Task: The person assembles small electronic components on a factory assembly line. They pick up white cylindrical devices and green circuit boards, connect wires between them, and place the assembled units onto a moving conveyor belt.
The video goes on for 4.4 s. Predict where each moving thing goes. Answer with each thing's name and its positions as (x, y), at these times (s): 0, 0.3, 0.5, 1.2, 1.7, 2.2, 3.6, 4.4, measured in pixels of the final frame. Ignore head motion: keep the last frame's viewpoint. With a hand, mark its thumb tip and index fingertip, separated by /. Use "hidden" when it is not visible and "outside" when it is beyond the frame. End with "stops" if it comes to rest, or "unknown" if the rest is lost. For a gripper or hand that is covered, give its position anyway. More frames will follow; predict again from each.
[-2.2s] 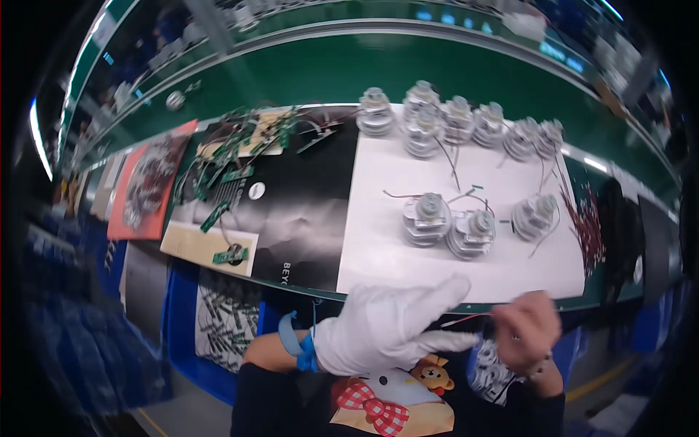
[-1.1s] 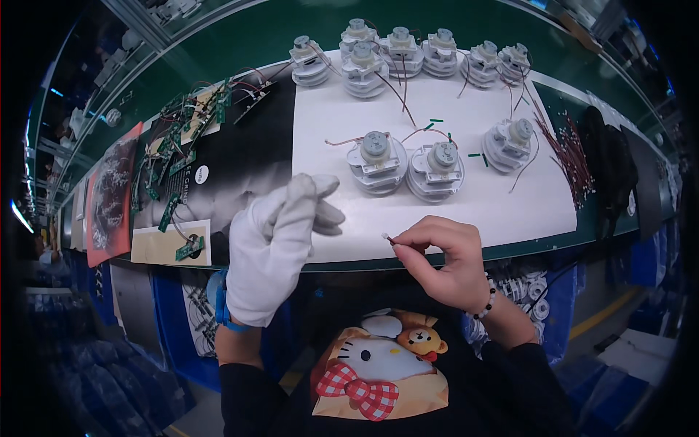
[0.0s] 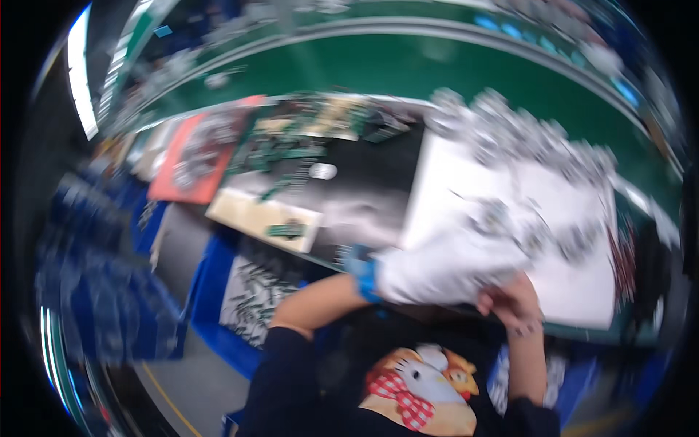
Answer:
red and black wire: (490, 255) (490, 246) (487, 244) (493, 239) (492, 239) (510, 277) stops
red and black wire: hidden hidden hidden hidden hidden hidden (542, 312) (535, 292)
left hand: (495, 281)/(520, 269) (482, 212)/(503, 175) (494, 223)/(502, 200) (493, 221)/(496, 200) (499, 223)/(497, 203) (480, 217)/(483, 190) (532, 306)/(532, 303) (574, 228)/(574, 216)
right hand: (502, 282)/(489, 264) (487, 251)/(485, 247) (486, 246)/(486, 245) (492, 242)/(489, 246) (492, 241)/(487, 243) (538, 274)/(545, 263) (527, 322)/(522, 323) (528, 266)/(523, 268)

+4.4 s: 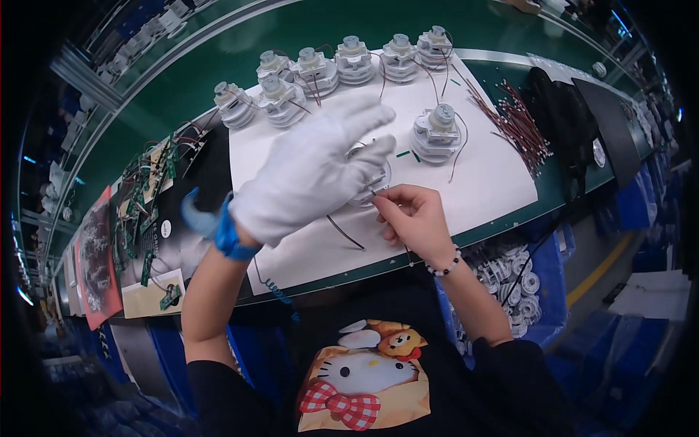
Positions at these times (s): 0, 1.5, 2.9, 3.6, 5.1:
red and black wire: hidden hidden (505, 150) (452, 161) (451, 192)
left hand: (380, 137)/(378, 123) (377, 163)/(371, 164) (461, 141)/(448, 133) (457, 116)/(458, 110) (446, 126)/(443, 117)
right hand: (376, 201)/(375, 204) (375, 190)/(368, 192) (513, 159)/(516, 151) (449, 165)/(446, 167) (444, 153)/(438, 156)

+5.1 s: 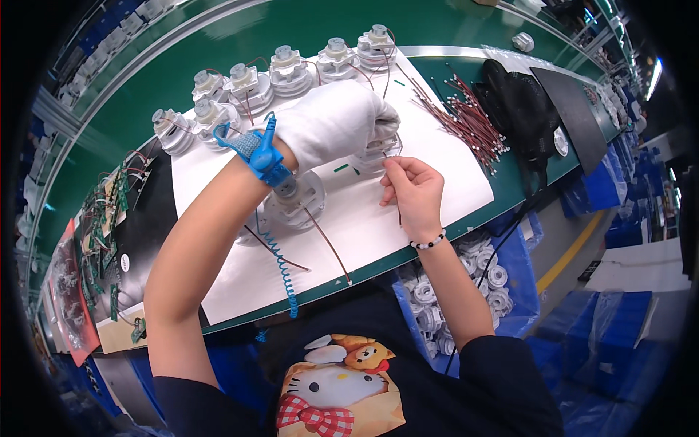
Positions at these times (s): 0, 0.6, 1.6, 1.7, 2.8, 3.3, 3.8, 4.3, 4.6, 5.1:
red and black wire: (277, 253) (277, 253) (277, 253) (277, 253) (277, 253) (277, 253) (277, 253) (277, 253) (274, 249) (242, 273)
red and black wire: (396, 202) (395, 202) (404, 197) (404, 197) hidden (408, 167) (402, 185) stops
wired pair of green circuit boards: (139, 329) (139, 329) (139, 329) (139, 329) (139, 329) (139, 329) (143, 319) (156, 294) (170, 283) (183, 288)
left hand: (386, 133)/(384, 122) (388, 137)/(385, 125) (380, 133)/(380, 127) (381, 133)/(380, 127) (397, 112)/(398, 94) (88, 312)/(83, 303) (149, 326)/(144, 325) (183, 297)/(171, 292) (202, 292)/(188, 287) (213, 294)/(216, 302)
right hand: (388, 161)/(382, 164) (386, 156)/(381, 161) (390, 158)/(390, 159) (390, 157)/(390, 159) (400, 151)/(400, 147) (425, 190)/(418, 186) (408, 207)/(407, 203) (302, 254)/(303, 242) (303, 271)/(310, 267) (259, 291)/(257, 287)

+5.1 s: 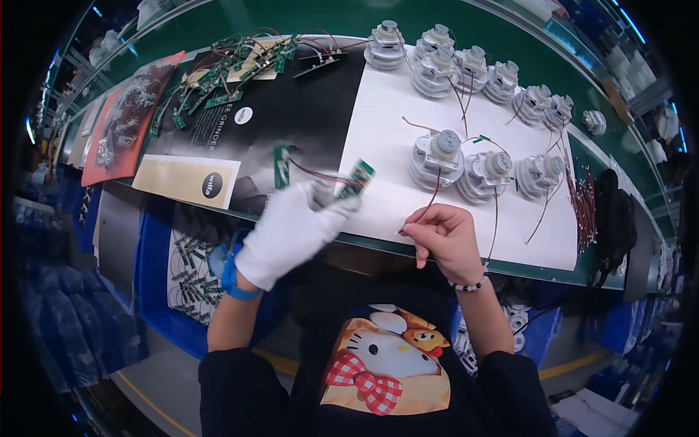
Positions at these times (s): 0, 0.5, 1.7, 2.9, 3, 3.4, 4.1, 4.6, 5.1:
white cylindrical motor unit: (437, 160) (437, 160) (437, 160) (437, 160) (437, 160) (437, 160) (437, 160) (437, 160) (433, 174)
wired pair of green circuit boards: (322, 177) (357, 208) (378, 199) (355, 206) (354, 203) (347, 189) (351, 195) (364, 194) (354, 159)
left hand: (353, 203)/(337, 212) (379, 231)/(368, 240) (391, 224)/(390, 209) (371, 227)/(368, 220) (370, 226)/(367, 218) (362, 205)/(362, 199) (364, 208)/(359, 202) (362, 234)/(364, 199) (354, 182)/(352, 173)
right hand: (408, 227)/(404, 223) (402, 220)/(405, 218) (423, 214)/(417, 214) (405, 132)/(408, 127) (401, 114)/(399, 113) (394, 117)/(391, 117) (406, 182)/(406, 182) (412, 176)/(406, 163) (437, 208)/(430, 137)

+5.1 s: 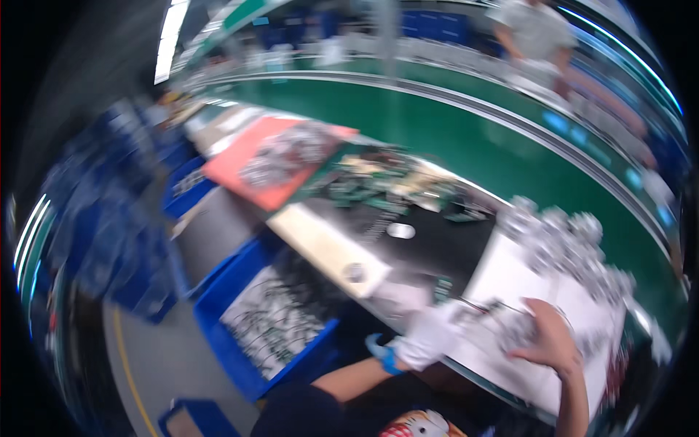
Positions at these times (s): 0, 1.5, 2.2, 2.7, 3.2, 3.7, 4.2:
white cylindrical motor unit: (518, 330) (385, 124) stops
white cylindrical motor unit: (585, 227) (551, 211) (477, 320) (504, 322) (498, 321) stops
wired pair of green circuit boards: (464, 299) (511, 155) stops
left hand: (465, 320)/(467, 313) (430, 305)/(429, 286) (472, 323)/(489, 300) (502, 316)/(498, 302) (443, 303)/(445, 305) (492, 374)/(495, 353) (478, 337)/(484, 329)
right hand: (511, 355)/(527, 303) (551, 219)/(553, 203) (467, 329)/(480, 277) (613, 363)/(615, 364) (627, 361)/(628, 361) (492, 394)/(496, 391) (485, 371)/(485, 370)

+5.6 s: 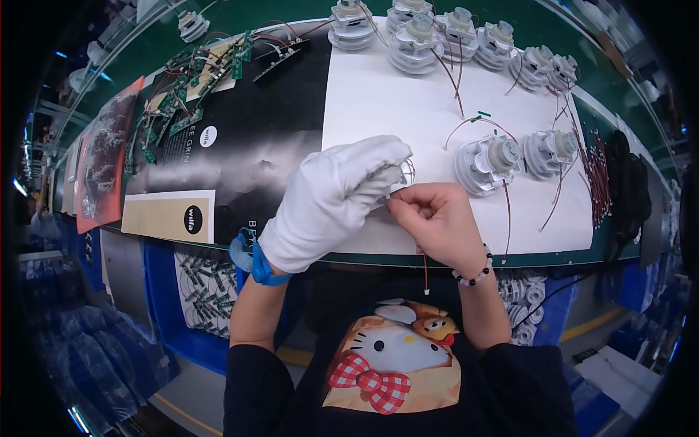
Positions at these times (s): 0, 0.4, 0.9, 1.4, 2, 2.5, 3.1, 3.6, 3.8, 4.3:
red and black wire: (423, 257) (412, 259) (412, 252) (414, 225) (400, 231) (403, 226) (401, 221) (409, 229) (403, 234) (403, 234)
wired pair of green circuit boards: hidden hidden hidden (193, 113) (197, 122) (310, 221) (309, 241) (315, 248) (313, 243) (320, 230)
left hand: (392, 179)/(397, 157) (392, 183)/(401, 152) (396, 178)/(404, 149) (180, 121)/(187, 105) (200, 133)/(197, 133) (309, 234)/(320, 231) (338, 266)/(331, 250) (350, 274)/(337, 251) (344, 267)/(335, 251) (350, 265)/(346, 243)
right hand: (392, 206)/(389, 210) (392, 202)/(389, 206) (399, 192)/(393, 195) (415, 242)/(404, 231) (391, 264)/(380, 265) (372, 256)/(374, 250) (368, 248)/(372, 246) (372, 255)/(375, 243) (371, 246)/(374, 245) (378, 248)/(377, 248)

